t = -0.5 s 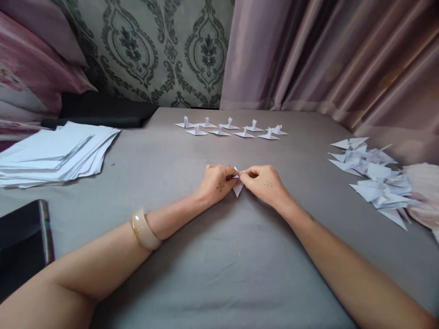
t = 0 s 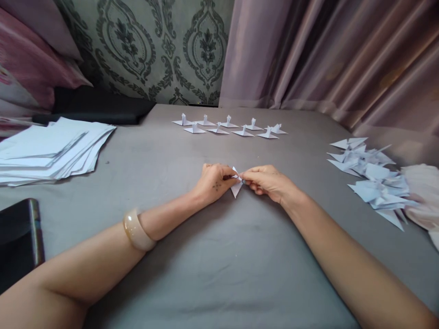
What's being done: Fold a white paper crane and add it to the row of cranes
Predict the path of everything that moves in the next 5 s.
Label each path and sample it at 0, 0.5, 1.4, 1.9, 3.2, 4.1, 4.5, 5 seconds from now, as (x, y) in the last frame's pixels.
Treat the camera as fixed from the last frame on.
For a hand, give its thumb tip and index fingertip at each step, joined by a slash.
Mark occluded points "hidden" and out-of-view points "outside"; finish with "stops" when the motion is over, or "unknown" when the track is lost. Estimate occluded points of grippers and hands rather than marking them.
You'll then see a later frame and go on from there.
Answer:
white paper crane: (237, 183) (237, 182) (240, 182) (241, 183) (173, 138) (172, 124) stops
left hand: (238, 180)/(240, 182) (239, 180)/(241, 183) (242, 180)/(241, 183) (243, 181)/(242, 183) (168, 140)/(168, 141) (169, 126)/(167, 129) (164, 139)/(163, 141) (14, 223)/outside
right hand: (240, 178)/(246, 182) (240, 179)/(249, 180) (246, 180)/(251, 180) (245, 180)/(252, 180) (246, 171)/(246, 179) (245, 170)/(244, 178) (245, 172)/(246, 178) (245, 177)/(246, 179)

